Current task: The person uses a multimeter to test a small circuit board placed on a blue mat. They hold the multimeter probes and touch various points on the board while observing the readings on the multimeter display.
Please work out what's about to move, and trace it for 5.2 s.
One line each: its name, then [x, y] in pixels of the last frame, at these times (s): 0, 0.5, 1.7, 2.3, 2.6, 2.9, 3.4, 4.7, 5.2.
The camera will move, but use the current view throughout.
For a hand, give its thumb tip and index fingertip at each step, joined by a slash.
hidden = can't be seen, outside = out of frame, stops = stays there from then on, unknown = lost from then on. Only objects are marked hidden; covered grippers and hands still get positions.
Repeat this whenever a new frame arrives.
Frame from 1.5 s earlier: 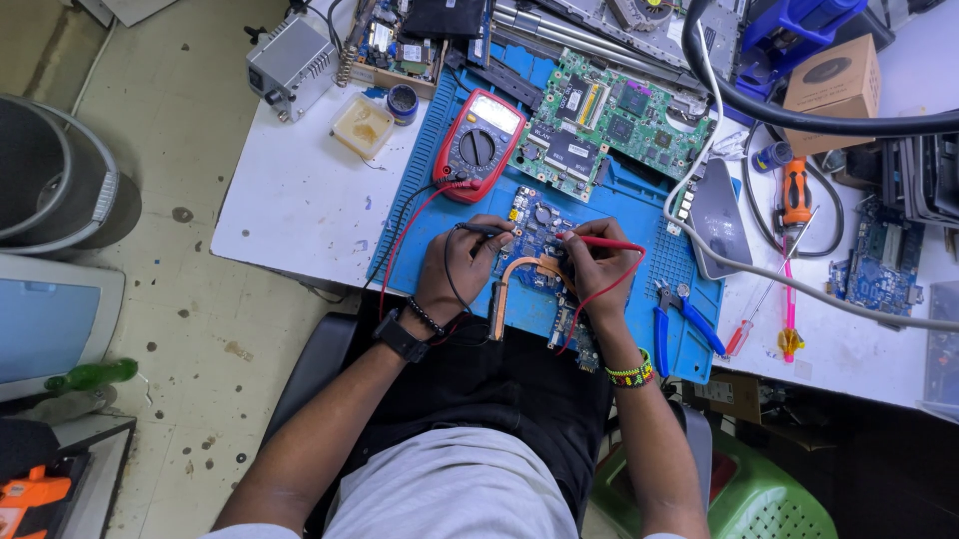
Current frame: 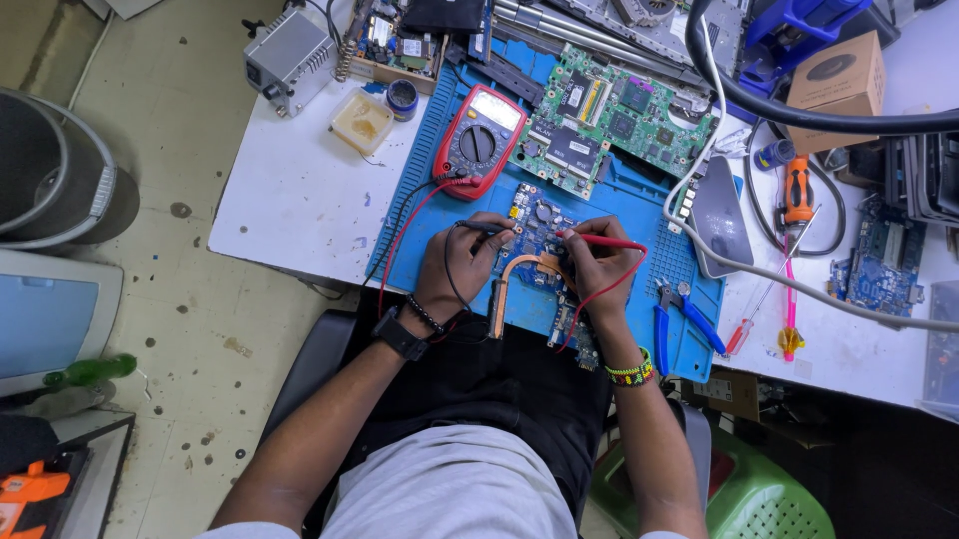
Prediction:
red multimeter probe: [602, 240] [602, 240] [601, 240] [600, 240] [606, 237] [609, 237] [607, 237] [611, 229] [585, 260]
left hand: [507, 223]/[512, 224] [508, 224]/[513, 225] [508, 224]/[512, 225] [505, 229]/[511, 228] [507, 229]/[512, 227] [512, 234]/[515, 231] [506, 235]/[511, 235] [509, 236]/[517, 231] [502, 226]/[511, 203]
right hand: [569, 227]/[572, 229] [568, 227]/[573, 229] [569, 228]/[572, 228] [569, 226]/[572, 228] [573, 227]/[576, 230] [573, 227]/[576, 231] [573, 226]/[576, 230] [583, 217]/[582, 222] [557, 246]/[566, 242]

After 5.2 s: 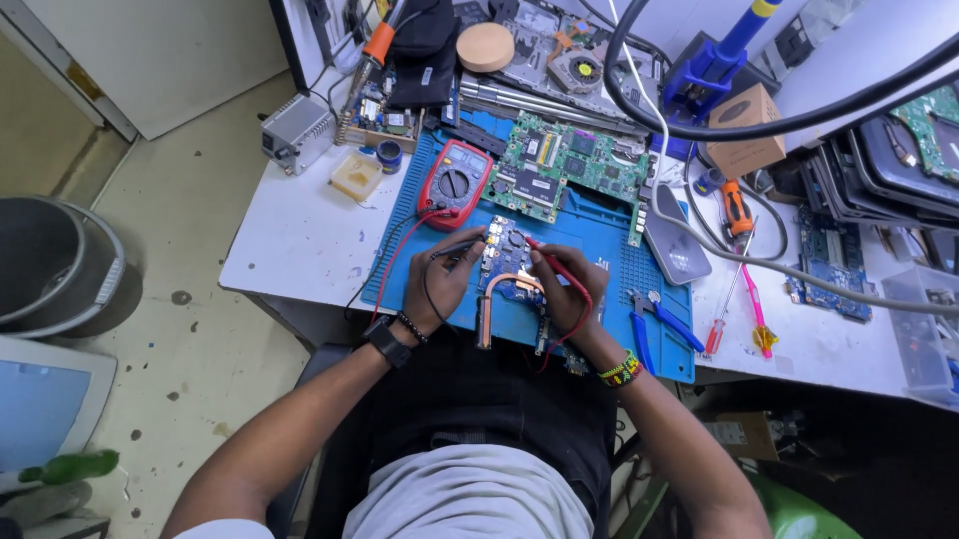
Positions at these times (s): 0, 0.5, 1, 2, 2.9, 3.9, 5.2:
red multimeter probe: [554, 262] [521, 226] [444, 219] [365, 228] [583, 254] [622, 247] [586, 253]
black multimeter probe: [456, 249] [461, 261] [443, 274] [415, 272] [464, 266] [466, 276] [468, 278]
left hand: [479, 238]/[485, 221] [480, 244]/[489, 223] [462, 248]/[466, 257] [435, 257]/[452, 265] [497, 256]/[498, 235] [505, 267]/[506, 245] [492, 270]/[502, 252]
right hand: [529, 253]/[536, 248] [495, 243]/[493, 203] [451, 277]/[417, 231] [407, 235]/[319, 258] [606, 240]/[559, 232] [602, 246]/[583, 235] [568, 251]/[560, 257]

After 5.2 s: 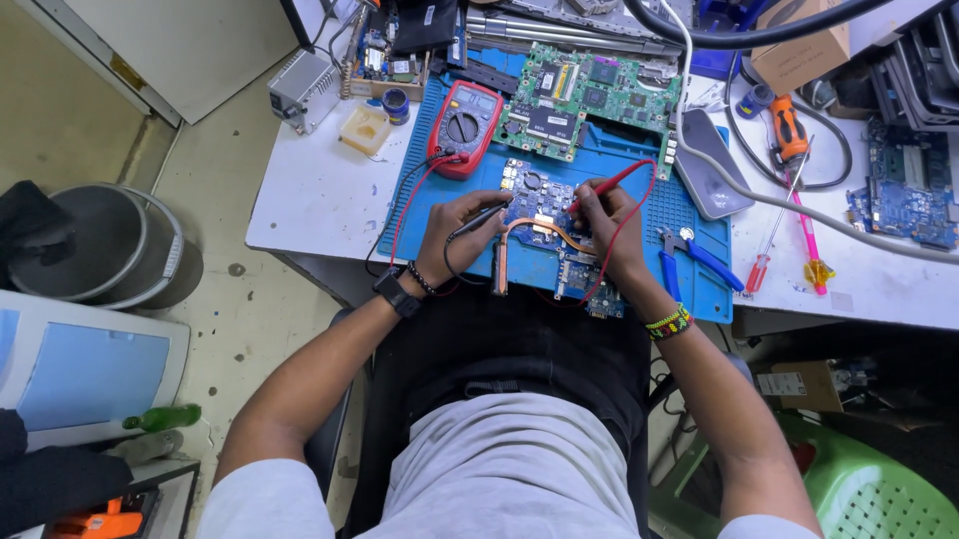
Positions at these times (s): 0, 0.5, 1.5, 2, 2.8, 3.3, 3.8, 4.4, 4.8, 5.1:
red multimeter probe: [604, 187] [589, 192] [625, 186] [640, 204] [604, 214] [605, 204] stops
black multimeter probe: [477, 220] [476, 217] [474, 210] [479, 209] [474, 207] [473, 200] [477, 204] [473, 196] stops
left hand: [501, 210]/[510, 190] [504, 206]/[511, 189] [503, 199]/[507, 183] [512, 201]/[511, 185] [500, 207]/[495, 198] [496, 197]/[485, 189] [505, 195]/[505, 178] stops
right hand: [583, 186]/[576, 193] [560, 197]/[564, 206] [611, 180]/[603, 192] [616, 222]/[626, 205] [579, 208]/[584, 204] [576, 199]/[577, 192] [574, 201]/[576, 193] [575, 205]/[582, 201] [574, 212]/[583, 205] [579, 213]/[589, 207]

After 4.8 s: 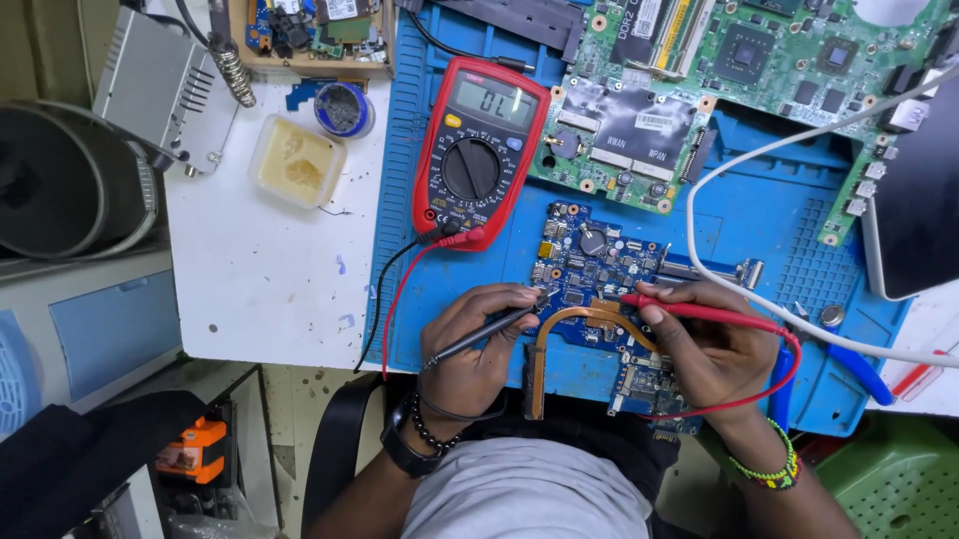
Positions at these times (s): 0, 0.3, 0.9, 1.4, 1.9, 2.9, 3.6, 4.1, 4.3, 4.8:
red multimeter probe: [700, 311] [708, 310] [706, 308] [707, 311] [719, 307] [724, 307] [723, 307] [724, 305] [723, 307] [712, 308]
right hand: [648, 308]/[664, 298] [655, 308]/[673, 298] [658, 305]/[673, 294] [657, 307]/[676, 298] [667, 297]/[684, 291] [675, 295]/[690, 293] [672, 294]/[687, 294] [672, 297]/[687, 294] [674, 295]/[690, 293] [661, 298]/[677, 292]

